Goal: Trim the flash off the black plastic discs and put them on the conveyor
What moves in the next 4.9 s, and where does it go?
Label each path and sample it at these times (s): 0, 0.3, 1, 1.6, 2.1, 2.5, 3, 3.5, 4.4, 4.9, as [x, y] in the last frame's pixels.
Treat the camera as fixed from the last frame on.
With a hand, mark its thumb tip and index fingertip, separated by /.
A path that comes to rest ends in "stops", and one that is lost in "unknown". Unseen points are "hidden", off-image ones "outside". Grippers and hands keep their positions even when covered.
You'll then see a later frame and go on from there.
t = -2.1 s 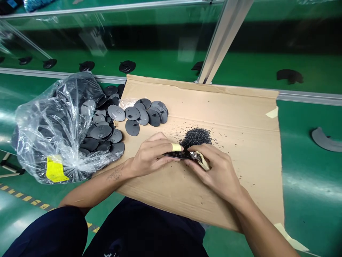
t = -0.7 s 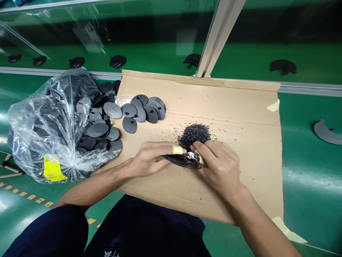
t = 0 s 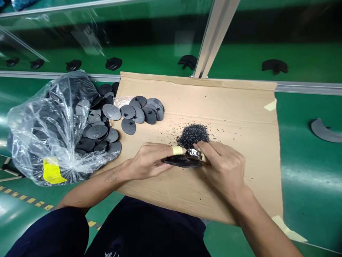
metal cutters with yellow taped handles: [197, 153] [192, 152] [193, 174] [188, 172] [191, 170] [194, 168] [213, 150] [212, 150] [213, 148] [204, 154]
black plastic disc assembly: [182, 161] [184, 161] [178, 160] [166, 45] [148, 52] stops
curved black plastic part: [187, 61] [187, 61] [187, 61] [187, 61] [197, 36] [191, 145] [198, 154] [196, 151] [195, 164] [182, 156]
dark oval plastic disc: hidden hidden hidden hidden hidden hidden [146, 110] [144, 110] [182, 153] [177, 150]
left hand: [176, 161]/[188, 149] [175, 157]/[183, 152] [174, 157]/[182, 150] [153, 59]/[157, 60] [177, 58]/[177, 60] [170, 132]/[166, 134] [146, 112]/[152, 112] [144, 117]/[148, 114] [172, 149]/[177, 147] [175, 150]/[174, 137]
right hand: [204, 146]/[197, 150] [203, 147]/[195, 148] [195, 156]/[187, 160] [197, 157]/[187, 158] [196, 155]/[187, 154] [199, 153]/[186, 147] [196, 145]/[197, 148] [195, 145]/[196, 149] [194, 153]/[190, 150] [183, 153]/[186, 156]

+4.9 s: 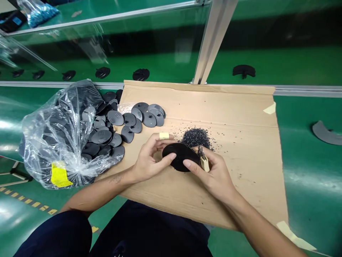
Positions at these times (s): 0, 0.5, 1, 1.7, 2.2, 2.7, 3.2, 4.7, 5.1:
metal cutters with yellow taped handles: [203, 158] [199, 169] [197, 174] [196, 175] [197, 175] [203, 158] [190, 161] [185, 176] [214, 171]
curved black plastic part: [183, 160] [179, 160] [174, 165] [174, 167] [176, 166] [165, 151] [173, 161] [181, 157] [178, 158]
dark oval plastic disc: [177, 154] [175, 159] [173, 166] [173, 168] [174, 167] [168, 151] [172, 160] hidden [177, 157]
left hand: [176, 154]/[174, 142] [179, 164]/[184, 152] [179, 166]/[185, 155] [177, 165]/[182, 156] [180, 169]/[183, 158] [177, 154]/[177, 147] [179, 166]/[181, 156] [173, 154]/[179, 153] [167, 151]/[181, 149]
right hand: [183, 157]/[187, 159] [188, 162]/[182, 159] [188, 166]/[179, 162] [189, 165]/[180, 165] [187, 165]/[181, 165] [190, 154]/[187, 155] [192, 156]/[187, 155] [189, 160]/[184, 163] [192, 159]/[191, 158]

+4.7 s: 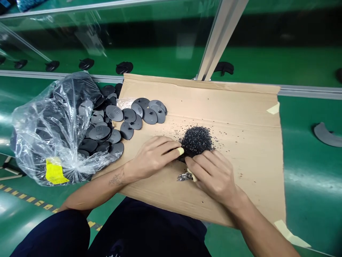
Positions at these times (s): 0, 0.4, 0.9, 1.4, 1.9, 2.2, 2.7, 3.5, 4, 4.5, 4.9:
metal cutters with yellow taped handles: [187, 176] [219, 171] [196, 159] [195, 162] [193, 153] [208, 159] [196, 173] [190, 171] [193, 170] [209, 164] [216, 159]
curved black plastic part: [184, 156] [183, 157] [184, 163] [184, 167] [186, 155] [182, 149] [178, 168] [191, 54] [164, 61] stops
curved black plastic part: [224, 68] [224, 68] [224, 68] [224, 68] [224, 68] [224, 68] [224, 68] [224, 68] [217, 93] [200, 147] [202, 163]
dark oval plastic disc: hidden [180, 156] [181, 163] [181, 166] [183, 155] [178, 148] [173, 165] hidden hidden hidden hidden
left hand: [175, 153]/[182, 152] [169, 149]/[184, 147] [176, 159]/[187, 153] [176, 160]/[188, 155] [176, 157]/[186, 149] [179, 152]/[178, 151] [176, 156]/[175, 158] [188, 65]/[187, 62] unknown
right hand: [192, 159]/[186, 162] [196, 158]/[195, 158] [196, 150]/[193, 149] [199, 152]/[196, 157] [205, 150]/[196, 148] [189, 156]/[193, 150] [197, 160]/[189, 156] [198, 164]/[189, 154] [202, 163]/[192, 152] [194, 159]/[201, 141] [196, 156]/[198, 154]

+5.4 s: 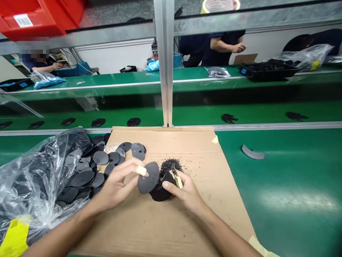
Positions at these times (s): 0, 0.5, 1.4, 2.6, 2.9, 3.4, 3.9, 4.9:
metal cutters with yellow taped handles: [176, 177] [175, 173] [171, 175] [169, 182] [170, 190] [166, 193] [167, 195] [163, 185]
curved black plastic part: [163, 188] [161, 184] [159, 190] [154, 180] [153, 183] [151, 188] [150, 191] [148, 186]
dark oval plastic disc: [149, 178] [151, 177] [154, 184] [151, 180] [151, 183] [149, 189] [149, 192] [146, 186]
left hand: [140, 171]/[146, 173] [146, 174]/[149, 177] [148, 179]/[155, 182] [154, 183]/[156, 177] [155, 186]/[159, 174] [154, 188]/[157, 179] [154, 190]/[159, 178] [155, 192]/[159, 183]
right hand: [162, 180]/[167, 180] [161, 175]/[166, 179] [156, 179]/[165, 185] [158, 182]/[157, 178] [160, 184]/[157, 184] [160, 186]/[155, 186] [161, 187]/[155, 188] [165, 178]/[160, 174]

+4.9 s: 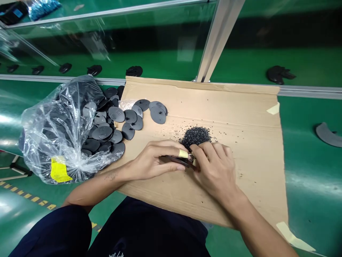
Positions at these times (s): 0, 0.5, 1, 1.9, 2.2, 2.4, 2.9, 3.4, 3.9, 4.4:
metal cutters with yellow taped handles: [192, 159] [191, 160] [197, 155] [193, 158] [193, 159] [195, 157] [194, 152] [191, 164] [199, 153] [195, 155]
curved black plastic part: [176, 161] [176, 160] [174, 152] [171, 156] [171, 156] [171, 153] [175, 151] [180, 153] [182, 157] [183, 159]
dark oval plastic disc: [173, 159] [172, 158] [171, 151] [169, 155] [168, 155] [168, 152] [173, 151] [177, 152] [178, 155] [179, 158]
left hand: [185, 168]/[191, 159] [186, 166]/[190, 162] [181, 159]/[184, 148] [181, 161]/[184, 152] [182, 162]/[185, 152] [180, 160]/[182, 148] [182, 157]/[187, 146] [179, 152]/[184, 148] [171, 149]/[184, 148] [175, 153]/[187, 150]
right hand: [195, 152]/[189, 147] [191, 152]/[185, 141] [196, 152]/[193, 142] [193, 154]/[191, 151] [194, 156]/[190, 155] [194, 155]/[190, 151] [197, 150]/[195, 146] [193, 155]/[188, 156] [201, 150]/[195, 144] [200, 149]/[195, 147]

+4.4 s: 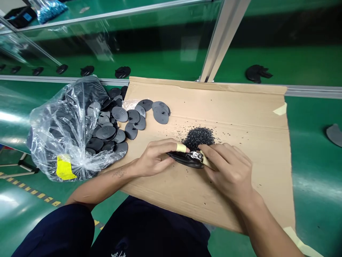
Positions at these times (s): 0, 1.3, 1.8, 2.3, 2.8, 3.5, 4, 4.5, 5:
metal cutters with yellow taped handles: [198, 156] [208, 159] [208, 159] [194, 163] [191, 167] [259, 156] [224, 154] [225, 154] [219, 153]
curved black plastic part: [186, 160] [185, 156] [180, 118] [177, 69] [168, 67] stops
curved black plastic part: [258, 73] [258, 73] [258, 73] [258, 73] [258, 78] [252, 110] [200, 154] [200, 154] [197, 168]
dark oval plastic disc: [182, 159] [179, 152] [169, 119] hidden hidden hidden hidden hidden hidden
dark oval plastic disc: [161, 115] [161, 115] [161, 115] [161, 115] [161, 115] [161, 115] [163, 115] [161, 114] [181, 149]
left hand: [178, 154]/[190, 151] [182, 152]/[186, 153] [173, 111]/[175, 112] [185, 70]/[179, 71] [259, 78]/[266, 80] [263, 101]/[246, 96] [164, 114]/[166, 109] [162, 114]/[164, 115] [178, 148]/[183, 150]
right hand: [204, 150]/[198, 148] [203, 152]/[202, 156] [210, 155]/[203, 152] [202, 160]/[197, 158] [200, 163]/[196, 161] [237, 146]/[238, 130] [205, 150]/[206, 147] [206, 149]/[208, 151] [201, 155]/[202, 156]

